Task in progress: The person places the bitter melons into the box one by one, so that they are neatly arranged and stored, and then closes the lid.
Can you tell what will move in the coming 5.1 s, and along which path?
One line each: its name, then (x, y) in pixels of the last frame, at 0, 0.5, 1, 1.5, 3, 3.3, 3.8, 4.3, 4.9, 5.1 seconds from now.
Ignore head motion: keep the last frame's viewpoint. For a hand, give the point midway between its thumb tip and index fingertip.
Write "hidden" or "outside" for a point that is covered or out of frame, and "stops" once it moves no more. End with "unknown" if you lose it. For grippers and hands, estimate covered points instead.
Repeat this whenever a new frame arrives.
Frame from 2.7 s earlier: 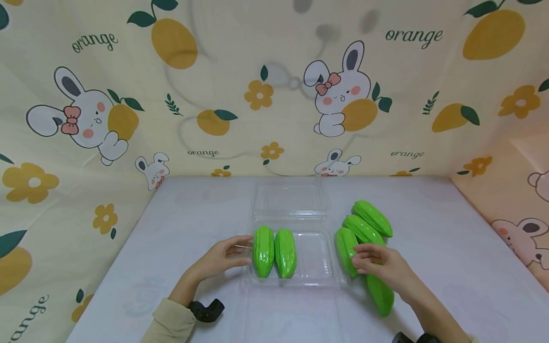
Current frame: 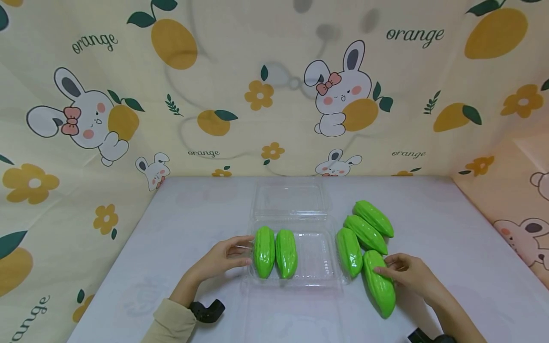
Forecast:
green bitter melon: (379, 283) (378, 283) (378, 283) (378, 282) (379, 274) (378, 272) (376, 270) (372, 268) (364, 266) (362, 266)
right hand: (385, 266) (384, 265) (383, 264) (384, 263) (385, 256) (385, 254) (383, 252) (378, 250) (371, 249) (368, 249)

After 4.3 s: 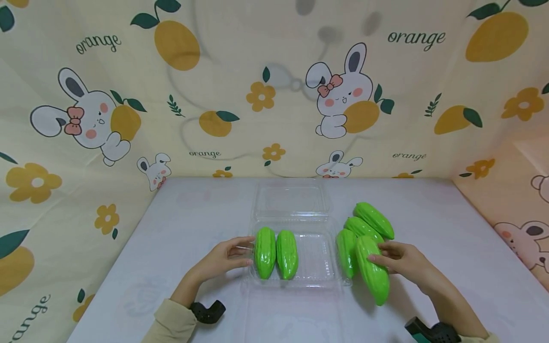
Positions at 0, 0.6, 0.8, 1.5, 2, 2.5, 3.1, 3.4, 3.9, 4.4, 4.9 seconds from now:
green bitter melon: (372, 270) (365, 267) (363, 267) (354, 264) (349, 262) (343, 261) (338, 260) (337, 260) (331, 260) (328, 260) (325, 256)
right hand: (379, 252) (371, 250) (369, 250) (361, 247) (355, 245) (350, 244) (345, 243) (343, 243) (338, 242) (334, 241) (332, 238)

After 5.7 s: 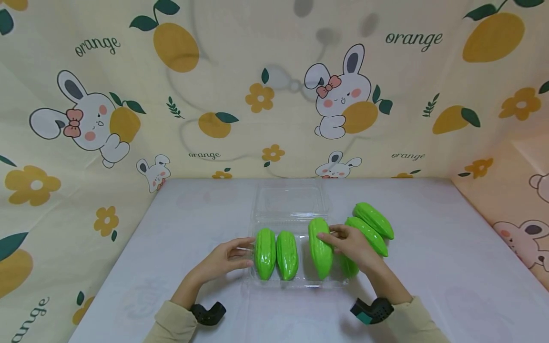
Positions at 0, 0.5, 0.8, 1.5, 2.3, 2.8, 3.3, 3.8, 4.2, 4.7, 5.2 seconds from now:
green bitter melon: (321, 248) (318, 248) (316, 249) (313, 250) (311, 251) stops
right hand: (328, 231) (325, 232) (323, 232) (320, 233) (318, 237) (318, 244) (318, 248) (320, 245) (322, 244) (325, 244) (334, 241)

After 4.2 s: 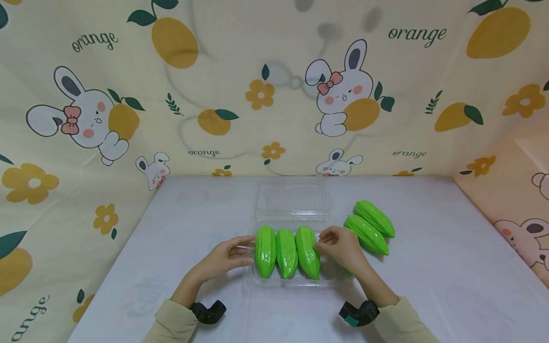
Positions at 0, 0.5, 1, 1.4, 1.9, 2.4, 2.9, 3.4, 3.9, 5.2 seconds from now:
right hand: (322, 243) (325, 242) (334, 240) (345, 231) (359, 222) (375, 215) (386, 211) (387, 211) (387, 214) (388, 220)

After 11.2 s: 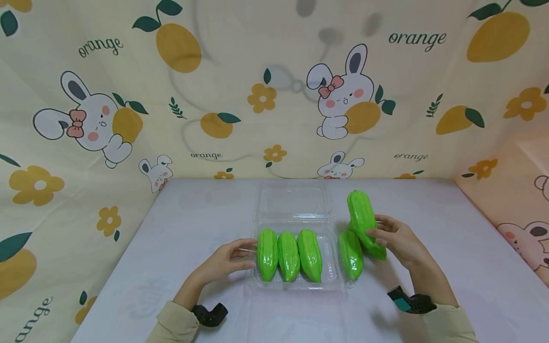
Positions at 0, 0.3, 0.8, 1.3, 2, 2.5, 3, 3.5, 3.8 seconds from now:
green bitter melon: (362, 217) (359, 219) (354, 223) (349, 226) (342, 230) (339, 236) (337, 238) stops
right hand: (373, 223) (370, 223) (365, 227) (361, 229) (354, 235) (350, 239) stops

